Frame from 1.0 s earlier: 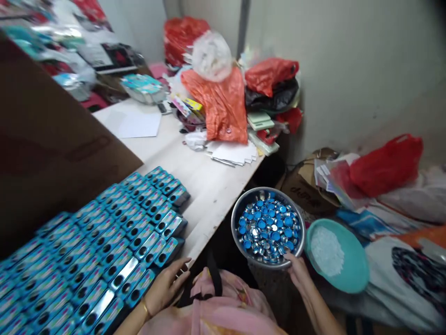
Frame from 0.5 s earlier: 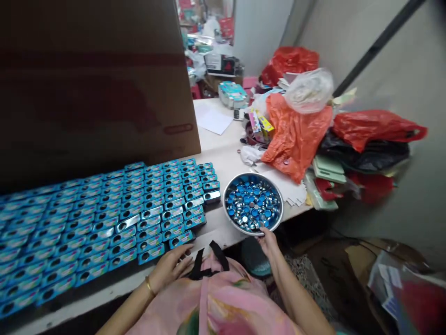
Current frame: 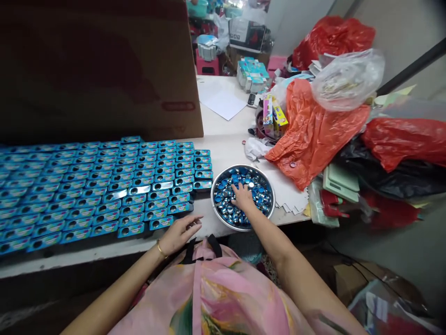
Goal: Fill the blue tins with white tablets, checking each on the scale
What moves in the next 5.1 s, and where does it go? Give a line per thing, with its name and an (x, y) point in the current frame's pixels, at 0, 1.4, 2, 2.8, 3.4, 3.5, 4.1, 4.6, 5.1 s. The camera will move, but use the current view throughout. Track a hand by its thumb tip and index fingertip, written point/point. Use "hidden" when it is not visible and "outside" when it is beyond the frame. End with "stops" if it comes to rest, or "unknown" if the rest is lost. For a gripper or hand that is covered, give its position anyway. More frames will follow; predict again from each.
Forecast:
handful of small round blue tins: hidden (178, 187) (168, 179) (181, 186) (170, 183) (169, 183) (171, 190) (169, 187) (180, 194)
left hand: (200, 227)/(205, 218) (176, 176)/(183, 177) (167, 168)/(173, 168) (182, 173)/(186, 176) (171, 175)/(176, 172) (170, 174)/(176, 172) (174, 180)/(178, 179) (169, 179)/(172, 177) (180, 184)/(181, 186)
right hand: (234, 200)/(233, 184) (198, 153)/(195, 152) (194, 154)/(193, 150) (182, 174)/(182, 177) (197, 162)/(197, 155) (198, 162)/(197, 155) (200, 167)/(201, 167) (199, 168)/(197, 162) (183, 185)/(182, 186)

